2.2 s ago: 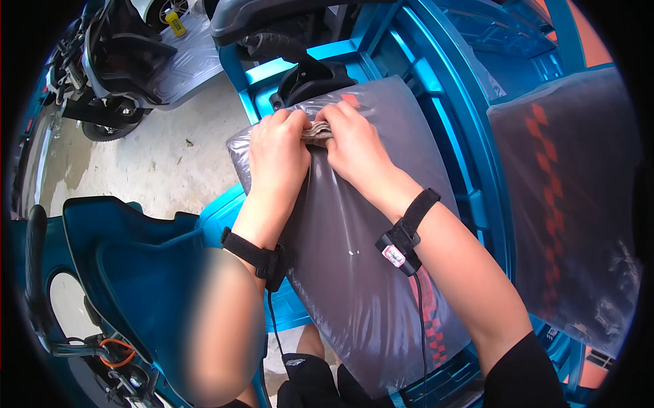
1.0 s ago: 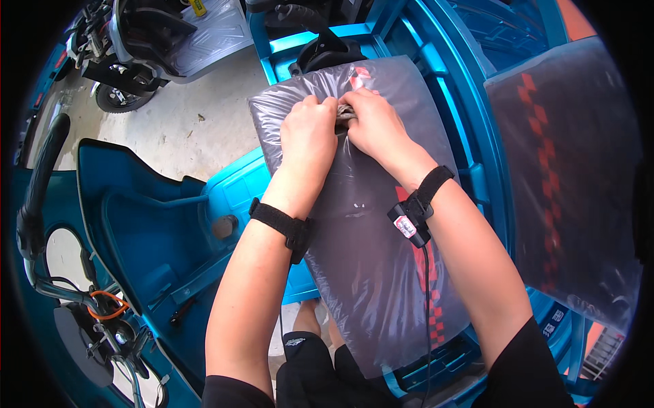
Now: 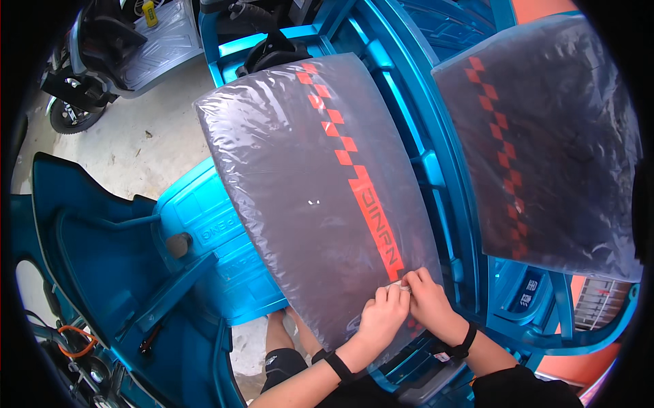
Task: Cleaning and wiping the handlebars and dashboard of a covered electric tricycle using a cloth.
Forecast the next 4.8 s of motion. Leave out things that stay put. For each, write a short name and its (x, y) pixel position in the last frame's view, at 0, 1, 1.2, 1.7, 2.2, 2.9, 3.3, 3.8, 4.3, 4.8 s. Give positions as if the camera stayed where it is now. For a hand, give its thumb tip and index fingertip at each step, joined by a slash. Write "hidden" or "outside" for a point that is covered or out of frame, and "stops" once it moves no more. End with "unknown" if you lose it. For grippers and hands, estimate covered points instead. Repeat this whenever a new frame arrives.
light grey cleaning cloth: (402, 287) (328, 84) (324, 75) (323, 69) (335, 115) (412, 275) (424, 320) (439, 285) (426, 216) (391, 128)
left hand: (394, 304)/(396, 296) (307, 90)/(314, 77) (304, 78)/(311, 66) (306, 70)/(309, 62) (312, 127)/(316, 117) (401, 293)/(401, 288) (419, 333)/(418, 329) (422, 297)/(425, 291) (407, 224)/(408, 218) (366, 130)/(373, 121)
right hand: (409, 295)/(408, 284) (340, 90)/(334, 78) (331, 82)/(331, 66) (330, 77)/(327, 60) (340, 120)/(332, 107) (415, 277)/(411, 271) (430, 320)/(427, 316) (438, 289)/(434, 280) (425, 221)/(421, 211) (393, 134)/(391, 123)

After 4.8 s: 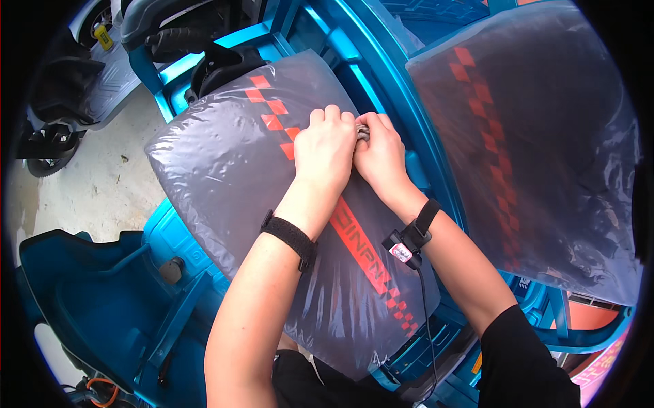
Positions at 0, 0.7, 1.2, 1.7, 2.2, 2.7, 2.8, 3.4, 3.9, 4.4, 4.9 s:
light grey cleaning cloth: (362, 132) (318, 71) (308, 64) (312, 64) (316, 74) (334, 106) (353, 128) (419, 260) (435, 291) (420, 314) (375, 341)
left hand: (333, 139)/(339, 128) (293, 70)/(302, 62) (293, 58)/(298, 54) (293, 63)/(295, 60) (291, 88)/(295, 78) (305, 123)/(310, 117) (323, 145)/(329, 138) (417, 279)/(416, 272) (426, 306)/(426, 298) (412, 323)/(414, 317) (362, 348)/(370, 345)
right hand: (364, 137)/(361, 126) (324, 77)/(325, 66) (314, 65)/(320, 60) (316, 68)/(319, 63) (325, 81)/(317, 69) (343, 106)/(337, 100) (358, 131)/(350, 118) (427, 265)/(430, 261) (435, 294)/(439, 292) (418, 322)/(419, 314) (382, 349)/(382, 341)

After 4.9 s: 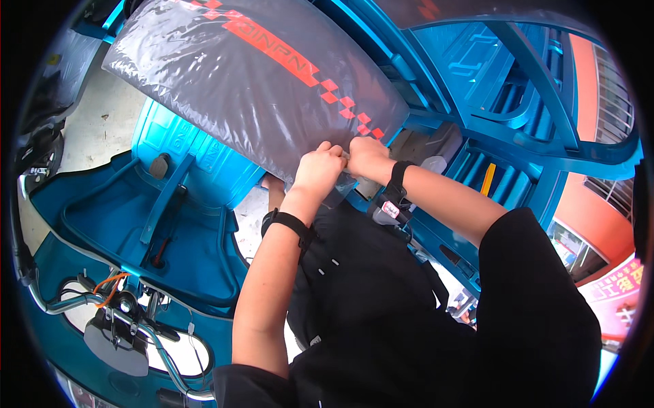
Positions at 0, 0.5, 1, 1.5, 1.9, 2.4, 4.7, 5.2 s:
light grey cleaning cloth: (345, 160) (311, 183) (307, 214) (309, 219) (336, 239) (352, 266) (301, 259) (301, 239)
left hand: (331, 168)/(340, 165) (309, 194)/(315, 186) (299, 214)/(303, 203) (297, 235)/(293, 228) (319, 261)/(320, 238) (336, 288)/(319, 245) (317, 281)/(297, 270) (302, 287)/(268, 272)
right hand: (357, 171)/(357, 163) (324, 183)/(325, 184) (316, 209)/(317, 206) (373, 202)/(364, 183) (380, 237)/(355, 196) (374, 238)/(356, 231) (319, 235)/(289, 222) (312, 236)/(289, 232)

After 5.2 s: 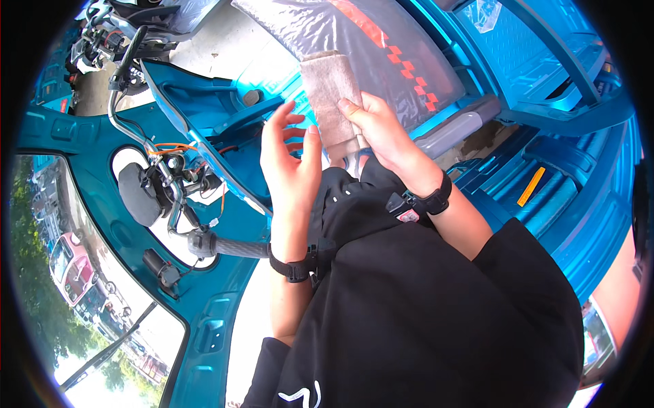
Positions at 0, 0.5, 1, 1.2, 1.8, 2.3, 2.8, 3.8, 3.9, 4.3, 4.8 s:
light grey cleaning cloth: (333, 104) (354, 121) (455, 67) (462, 74) (415, 95) (358, 113) (437, 93) (315, 17) (313, 31) (355, 94) (284, 190)
left hand: (318, 130)/(299, 104) (336, 118)/(339, 102) (441, 56)/(448, 48) (455, 65)/(462, 60) (407, 101)/(416, 99) (351, 122)/(362, 118) (445, 79)/(451, 78) (304, 30)/(305, 18) (305, 48)/(305, 34) (348, 108)/(349, 106) (271, 208)/(265, 188)
right hand: (341, 99)/(327, 99) (369, 127)/(359, 112) (459, 74)/(450, 61) (466, 78)/(465, 72) (406, 120)/(415, 110) (361, 136)/(361, 135) (439, 91)/(441, 83) (326, 39)/(313, 16) (330, 51)/(312, 29) (361, 97)/(347, 88) (296, 192)/(288, 186)

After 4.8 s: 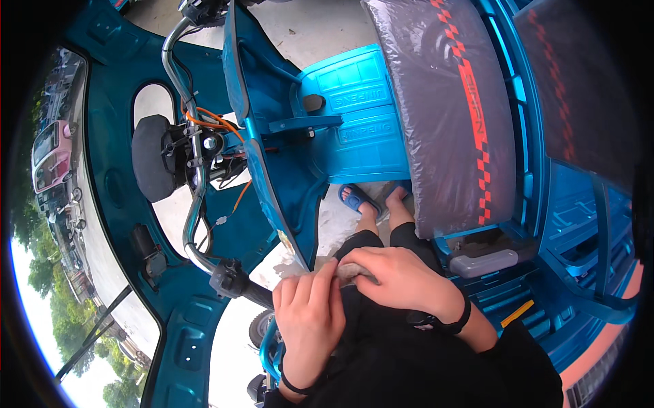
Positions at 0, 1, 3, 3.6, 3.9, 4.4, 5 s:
light grey cleaning cloth: (348, 271) (302, 277) hidden (365, 24) (379, 93) (376, 63) (360, 133)
left hand: (328, 284)/(331, 263) (299, 290)/(294, 280) (270, 386)/(266, 348) (373, 227)/(342, 207) (384, 111)/(336, 129) (362, 82)/(324, 93) (384, 167)/(311, 166)
right hand: (359, 278)/(351, 266) (310, 277)/(302, 267) unknown

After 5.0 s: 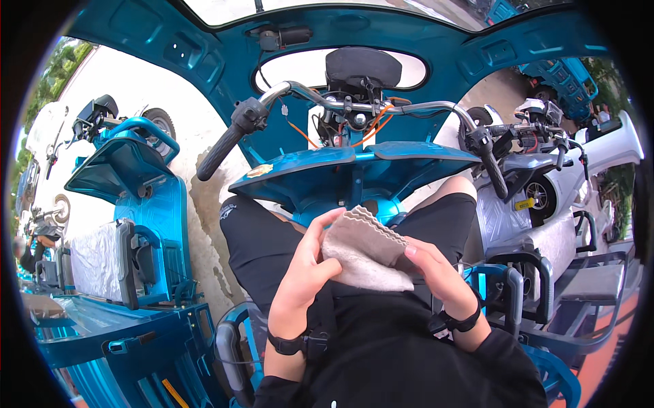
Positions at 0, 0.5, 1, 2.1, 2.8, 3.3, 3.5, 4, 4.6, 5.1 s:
light grey cleaning cloth: (366, 251) (355, 237) (328, 230) hidden hidden hidden (232, 184) (238, 180) (242, 153) (246, 131)
left hand: (340, 267)/(343, 211) (314, 251)/(303, 254) (268, 215)/(279, 217) (241, 142)/(233, 144) (236, 147)/(232, 147) (231, 140)/(226, 139) (234, 146)/(231, 141) (243, 166)/(251, 152) (237, 151)/(231, 151) (232, 144)/(224, 137)
right hand: (404, 247)/(385, 246) (431, 211)/(395, 210) (401, 207)/(386, 204) (253, 146)/(235, 123) (244, 140)/(231, 121) (247, 144)/(230, 119) (243, 138)/(232, 119) (247, 158)/(240, 138) (238, 134)/(232, 121) (260, 173)/(243, 145)

